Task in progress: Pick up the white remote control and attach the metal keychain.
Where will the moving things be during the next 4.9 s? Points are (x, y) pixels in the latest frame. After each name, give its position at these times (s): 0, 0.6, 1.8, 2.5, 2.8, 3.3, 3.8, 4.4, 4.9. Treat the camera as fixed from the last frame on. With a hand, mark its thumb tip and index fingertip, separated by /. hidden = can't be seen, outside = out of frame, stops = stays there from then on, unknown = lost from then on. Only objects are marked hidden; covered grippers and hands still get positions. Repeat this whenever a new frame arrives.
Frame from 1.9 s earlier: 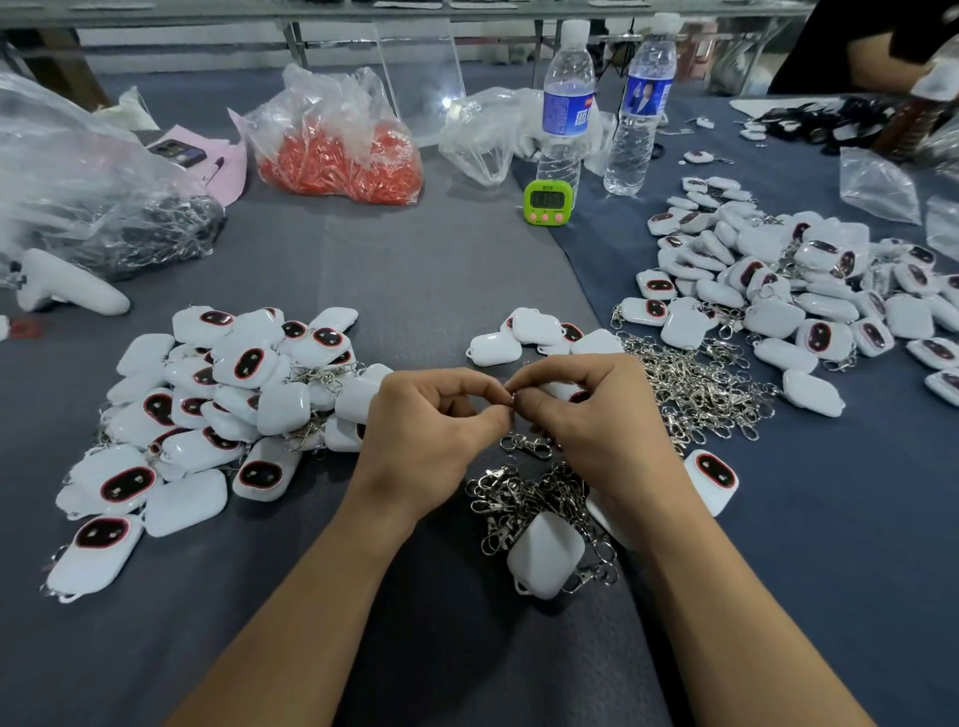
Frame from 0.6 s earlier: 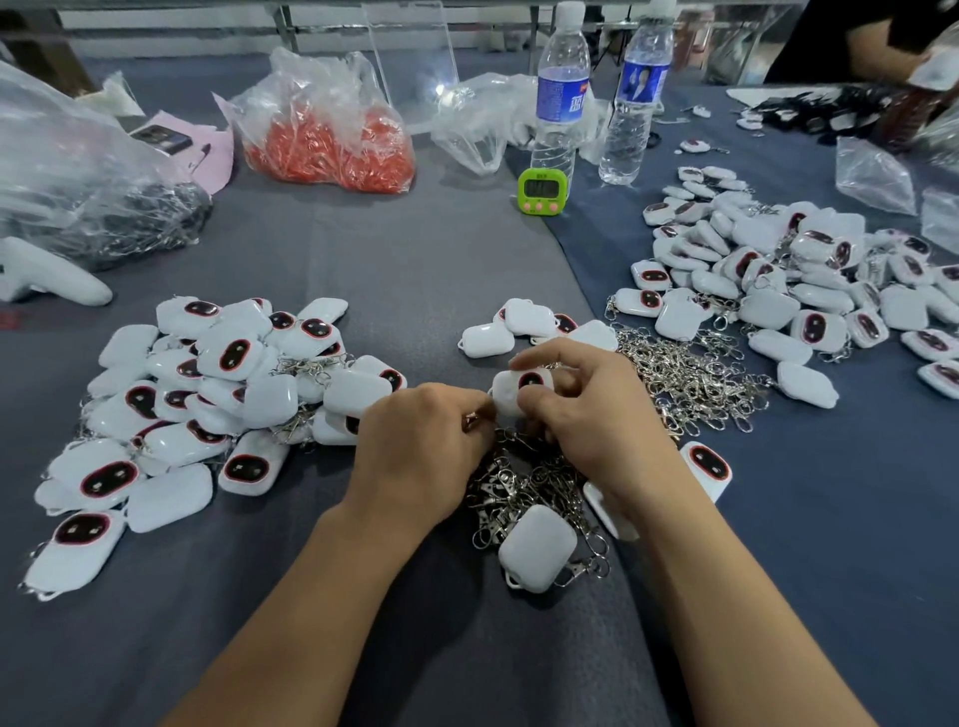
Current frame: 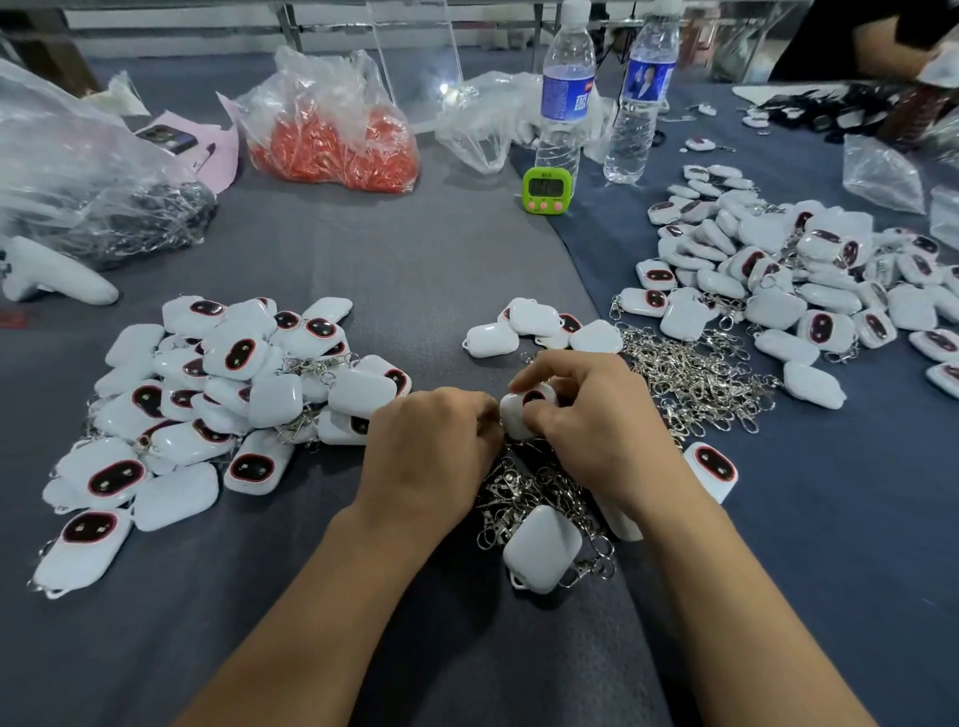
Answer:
white remote control: (527, 411) (536, 398) (544, 396) (542, 386) (515, 406) (529, 398) (491, 384) (293, 372) (286, 367)
white remote control: (596, 339) (596, 339) (596, 339) (596, 339) (596, 339) (596, 339) (596, 339) (566, 355) (539, 370)
metal keychain clasp: (493, 412) (502, 404) (508, 405) (515, 410) (485, 427) (504, 424) (466, 409) (253, 413) hidden
metal keychain clasp: (509, 431) (509, 431) (509, 431) (509, 431) (509, 431) (509, 431) (509, 431) (509, 431) (491, 419)
left hand: (499, 421)/(489, 428) (508, 407)/(508, 398) (500, 396)/(503, 404) (504, 393)/(522, 413) (476, 439)/(458, 461) (496, 421)/(484, 453) (461, 407)/(452, 399) (259, 408)/(253, 357) (488, 414)/(494, 403)
right hand: (525, 403)/(511, 397) (536, 394)/(519, 377) (547, 397)/(528, 372) (545, 387)/(527, 361) (527, 400)/(505, 380) (535, 393)/(516, 373) (505, 378)/(501, 355) (558, 355)/(559, 329) (554, 368)/(522, 316)

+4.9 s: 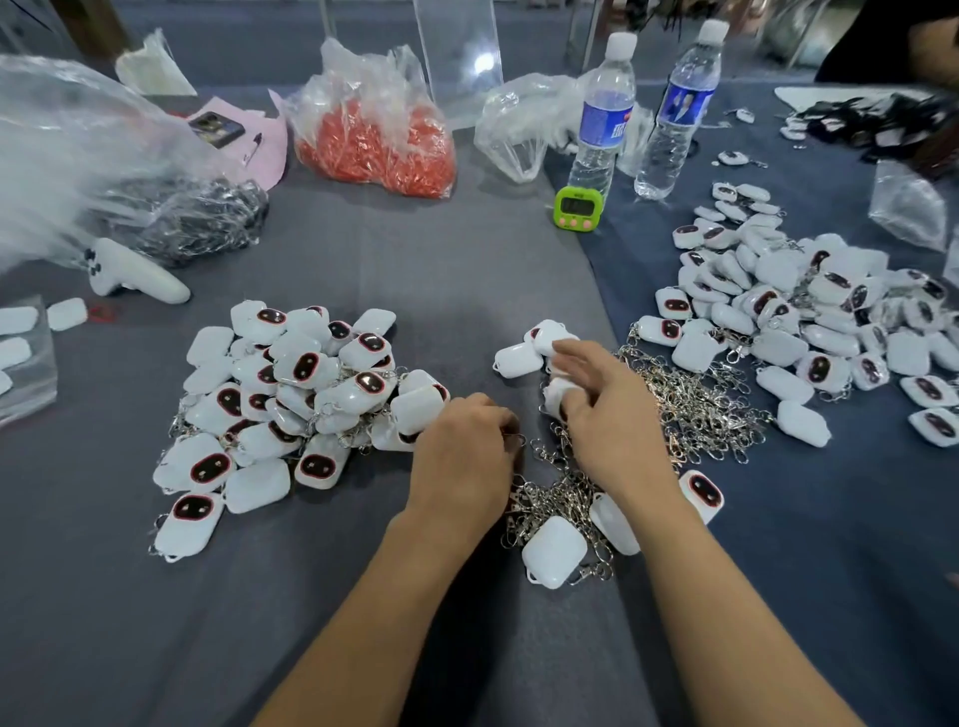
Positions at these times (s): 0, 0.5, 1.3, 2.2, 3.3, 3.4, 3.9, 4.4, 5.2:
white remote control: (560, 397) (538, 392) (553, 410) hidden (545, 419) (548, 408) (544, 408) (531, 414) (530, 415)
metal keychain clasp: (518, 441) (516, 426) (511, 400) (508, 400) (500, 413) (476, 386) (497, 416) (500, 418) hidden
left hand: (514, 430)/(519, 419) (455, 394)/(459, 396) (505, 405)/(502, 407) (501, 407)/(511, 404) (493, 414)/(499, 416) (475, 398)/(481, 406) (505, 422)/(508, 421) stops
right hand: (574, 395)/(549, 348) (537, 393)/(518, 346) (515, 402)/(517, 399) (512, 403)/(502, 400) (519, 416)/(512, 376) (529, 423)/(534, 363) (534, 407)/(525, 388) (524, 407)/(518, 397) (522, 404)/(515, 397)

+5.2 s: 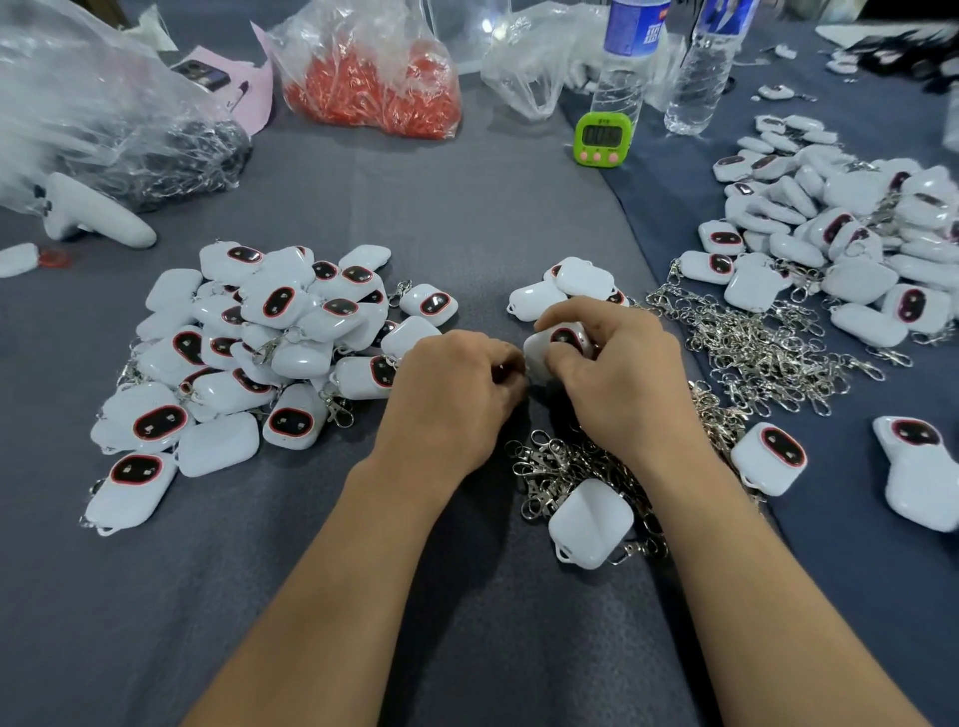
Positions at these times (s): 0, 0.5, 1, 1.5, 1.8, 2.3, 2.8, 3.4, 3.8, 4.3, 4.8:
white remote control: (556, 349) (555, 361) (566, 342) (558, 350) (565, 330) (563, 326) (558, 326) (550, 329) (570, 321) (572, 315) (375, 331)
metal keychain clasp: hidden hidden (536, 366) (525, 364) (532, 366) (525, 340) (524, 353) (531, 342) (536, 334) (543, 335) hidden
left hand: (523, 372)/(530, 366) (528, 373)/(523, 377) (527, 343)/(532, 324) (533, 373)/(518, 380) (529, 346)/(544, 342) (525, 342)/(530, 361) (522, 352)/(513, 372) (515, 376)/(505, 395) (535, 337)/(540, 367) (540, 327)/(545, 322) (317, 286)/(335, 267)
right hand: (544, 346)/(536, 336) (546, 358)/(534, 347) (559, 346)/(542, 333) (555, 344)/(537, 334) (558, 328)/(539, 316) (556, 325)/(543, 311) (548, 326)/(537, 312) (538, 336)/(526, 318) (567, 322)/(554, 296) (572, 313)/(561, 294) (564, 336)/(573, 258)

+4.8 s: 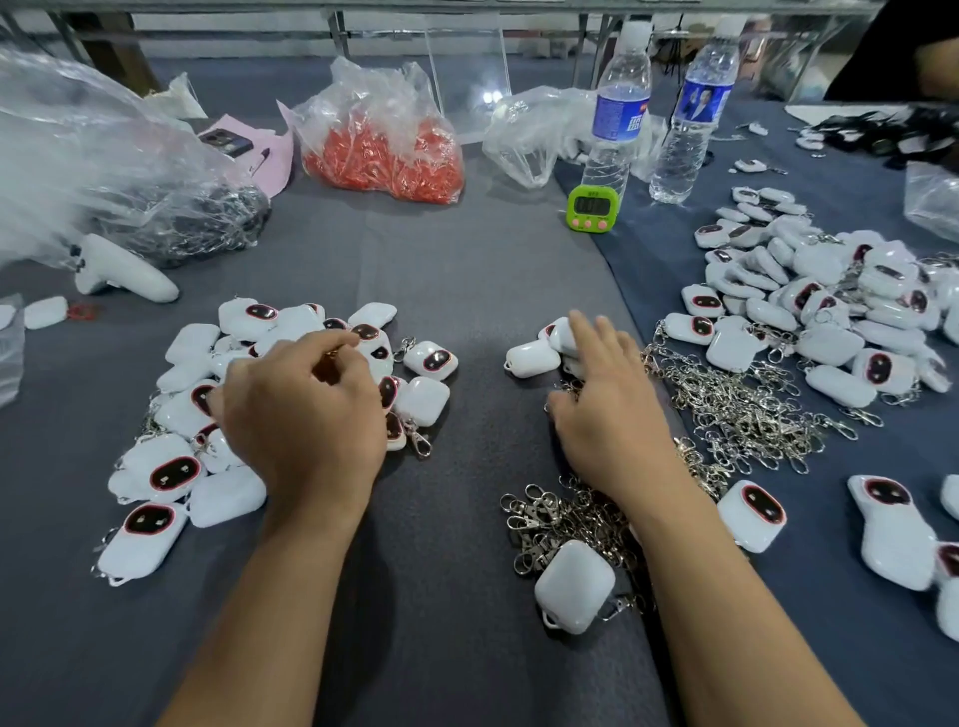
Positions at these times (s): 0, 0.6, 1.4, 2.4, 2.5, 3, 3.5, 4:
white remote control: (566, 336) (590, 362) (595, 381) (581, 399) (583, 396) (589, 396) (596, 396) (601, 381)
metal keychain clasp: hidden hidden (539, 397) (527, 400) (527, 409) (529, 411) (536, 422) (501, 402)
left hand: (331, 348)/(348, 330) (582, 463)/(592, 443) (531, 415)/(538, 392) (520, 402)/(534, 395) (519, 402)/(533, 394) (519, 399)/(530, 388) (529, 422)/(543, 411) (492, 406)/(486, 424)
right hand: (558, 393)/(565, 321) (596, 363)/(580, 359) (549, 402)/(543, 391) (529, 408)/(527, 409) (532, 406)/(528, 406) (534, 405)/(530, 405) (543, 420)/(532, 413) (567, 393)/(549, 381)

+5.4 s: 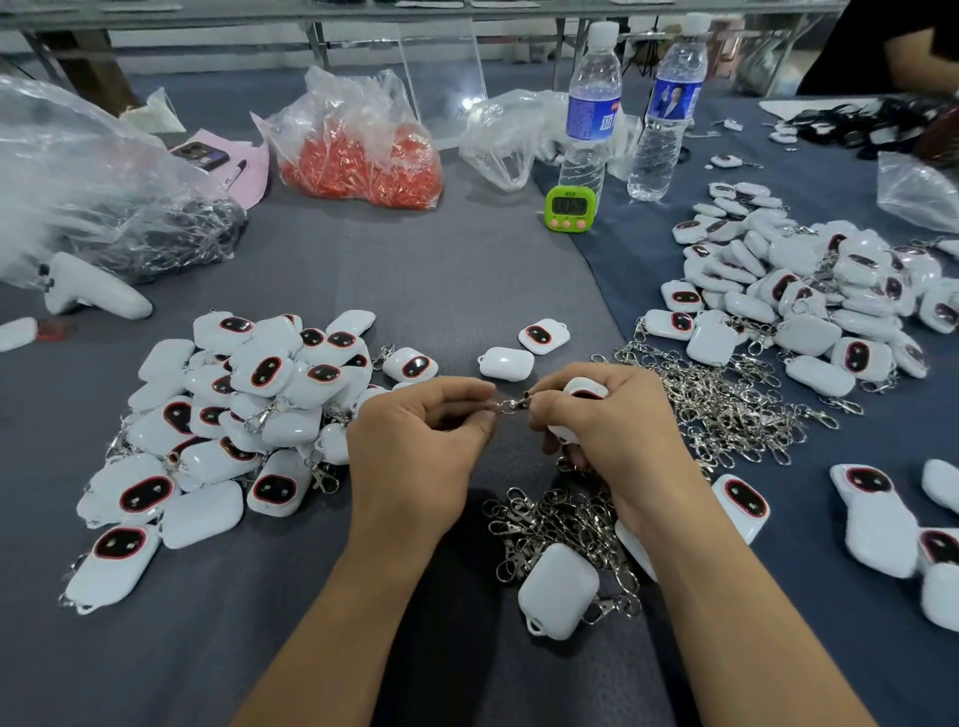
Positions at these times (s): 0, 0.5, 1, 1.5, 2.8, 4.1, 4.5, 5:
white remote control: (578, 403) (560, 402) (557, 410) (563, 407) (546, 405) stops
metal keychain clasp: (512, 405) (501, 404) (504, 416) (508, 411) hidden (516, 411) (515, 418) (501, 444)
left hand: (494, 415)/(499, 389) (497, 411)/(509, 390) (501, 413)/(507, 403) (500, 416)/(509, 404) (517, 442)/(514, 437) (483, 397)/(504, 391) (518, 414)/(523, 408) (519, 419)/(527, 419)
right hand: (531, 410)/(524, 399) (502, 410)/(499, 398) (510, 416)/(507, 414) (516, 412)/(510, 412) (527, 408)/(525, 376) (538, 392)/(530, 387) (535, 399)/(525, 387) (531, 397)/(520, 389)

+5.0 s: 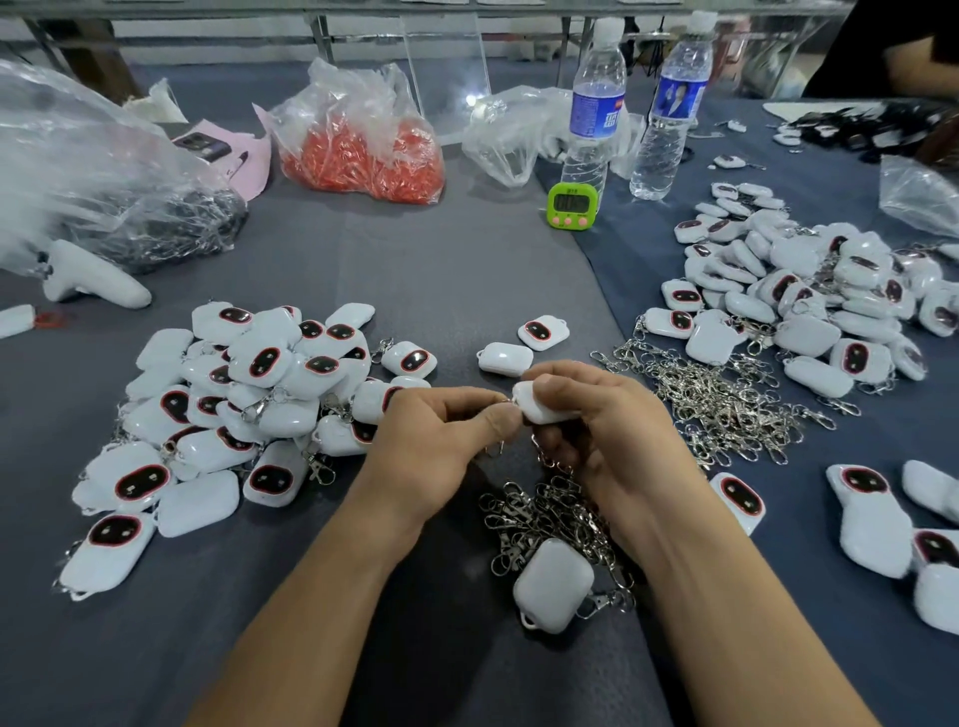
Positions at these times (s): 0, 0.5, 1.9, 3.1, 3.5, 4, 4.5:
white remote control: (545, 400) (530, 405) (547, 393) (387, 382) stops
white remote control: hidden hidden hidden (568, 378) (561, 375) (560, 399) (571, 401)
metal keychain clasp: (499, 438) hidden (514, 396) hidden hidden hidden hidden
metal keychain clasp: hidden hidden hidden (540, 441) (527, 426) (510, 405) (509, 415)
left hand: (518, 413)/(525, 413) (503, 426)/(504, 430) (514, 400)/(523, 399) (546, 447)/(538, 411) (550, 425)/(547, 438) (498, 377)/(515, 394) (502, 375)/(517, 384)
right hand: (529, 392)/(519, 383) (512, 402)/(506, 394) (533, 385)/(523, 372) (583, 360)/(571, 382) (578, 364)/(544, 370) (509, 403)/(529, 395) (517, 404)/(515, 396)

